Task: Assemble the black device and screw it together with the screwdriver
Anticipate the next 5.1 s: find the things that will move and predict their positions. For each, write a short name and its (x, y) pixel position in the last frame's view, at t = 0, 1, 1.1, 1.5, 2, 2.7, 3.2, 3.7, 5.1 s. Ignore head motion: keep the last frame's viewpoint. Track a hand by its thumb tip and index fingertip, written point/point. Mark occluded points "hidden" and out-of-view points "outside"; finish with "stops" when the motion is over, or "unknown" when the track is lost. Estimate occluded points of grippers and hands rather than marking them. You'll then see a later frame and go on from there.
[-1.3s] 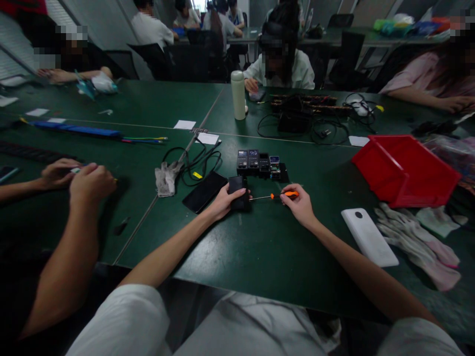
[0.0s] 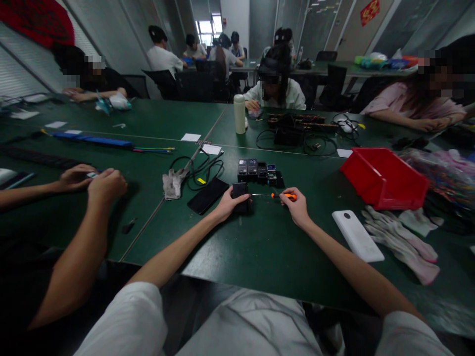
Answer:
assembled black device: (240, 197) (232, 193) (233, 193) (235, 191) (235, 190) (234, 189) (235, 190) (228, 168) (233, 166)
left hand: (248, 195)/(245, 190) (240, 192)/(235, 185) (240, 192)/(235, 185) (242, 190)/(236, 184) (242, 190)/(237, 183) (242, 190)/(236, 183) (243, 190)/(236, 182) (236, 174)/(227, 163) (273, 200)/(277, 189)

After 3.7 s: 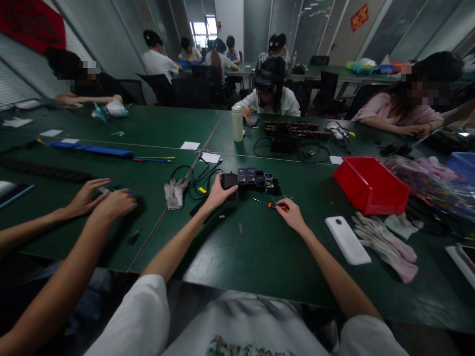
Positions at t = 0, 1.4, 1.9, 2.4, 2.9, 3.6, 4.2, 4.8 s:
black device housing: (260, 180) (260, 180) (260, 180) (260, 180) (263, 184) (261, 183) (261, 183) (250, 217)
circuit board module with display: (269, 181) (269, 181) (269, 181) (269, 181) (270, 184) (269, 184) (270, 184) (259, 219)
left hand: (237, 186)/(228, 175) (272, 216)/(275, 205) unknown
right hand: (278, 207)/(276, 205) (280, 207)/(277, 206) (279, 207)/(277, 206) (279, 207)/(277, 206) (283, 203)/(281, 203) (283, 202)/(281, 203) (283, 202)/(282, 201) (276, 202)/(276, 181)

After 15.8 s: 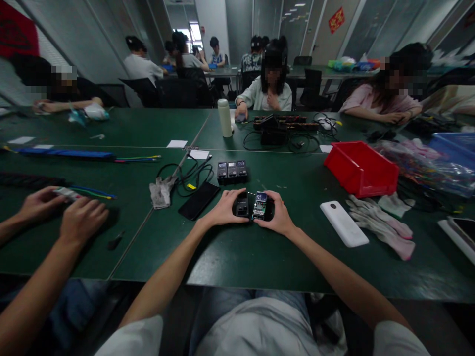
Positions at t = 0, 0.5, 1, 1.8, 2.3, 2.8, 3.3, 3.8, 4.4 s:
black device housing: (241, 206) (252, 205) stops
left hand: (247, 222)/(247, 190) (249, 206)/(249, 190) (249, 203)/(251, 192) (256, 211)/(251, 193) stops

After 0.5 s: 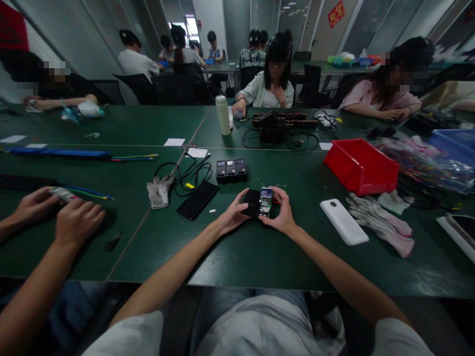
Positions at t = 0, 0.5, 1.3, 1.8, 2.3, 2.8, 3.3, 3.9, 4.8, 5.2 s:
right hand: (260, 218)/(274, 189) (256, 222)/(265, 188) (257, 223)/(260, 194) (259, 218)/(263, 192) (260, 217)/(259, 195) stops

